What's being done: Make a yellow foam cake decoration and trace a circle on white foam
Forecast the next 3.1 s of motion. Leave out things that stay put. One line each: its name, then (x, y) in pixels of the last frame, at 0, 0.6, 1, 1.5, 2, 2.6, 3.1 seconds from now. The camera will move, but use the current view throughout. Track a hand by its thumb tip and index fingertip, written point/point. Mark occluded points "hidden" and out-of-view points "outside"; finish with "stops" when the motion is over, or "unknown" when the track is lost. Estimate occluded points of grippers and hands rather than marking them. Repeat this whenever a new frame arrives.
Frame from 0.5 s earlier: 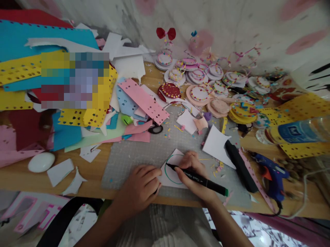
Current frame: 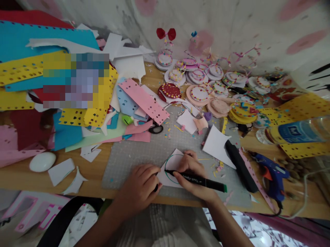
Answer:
black marker with green end: (196, 180) (214, 168) (197, 156) (191, 158) (191, 158) (192, 162) (216, 148)
black marker cap: (155, 188) (151, 157) (151, 168) (151, 168) (151, 168) (151, 168) (145, 164)
left hand: (159, 183)/(158, 186) (153, 157)/(152, 160) (148, 167)/(152, 171) (149, 165)/(154, 169) (148, 166)/(154, 169) (149, 166)/(153, 170) (149, 167)/(153, 166)
right hand: (176, 172)/(185, 177) (197, 162)/(196, 158) (182, 149)/(192, 156) (176, 152)/(184, 157) (176, 153)/(184, 158) (175, 160)/(187, 164) (217, 145)/(210, 147)

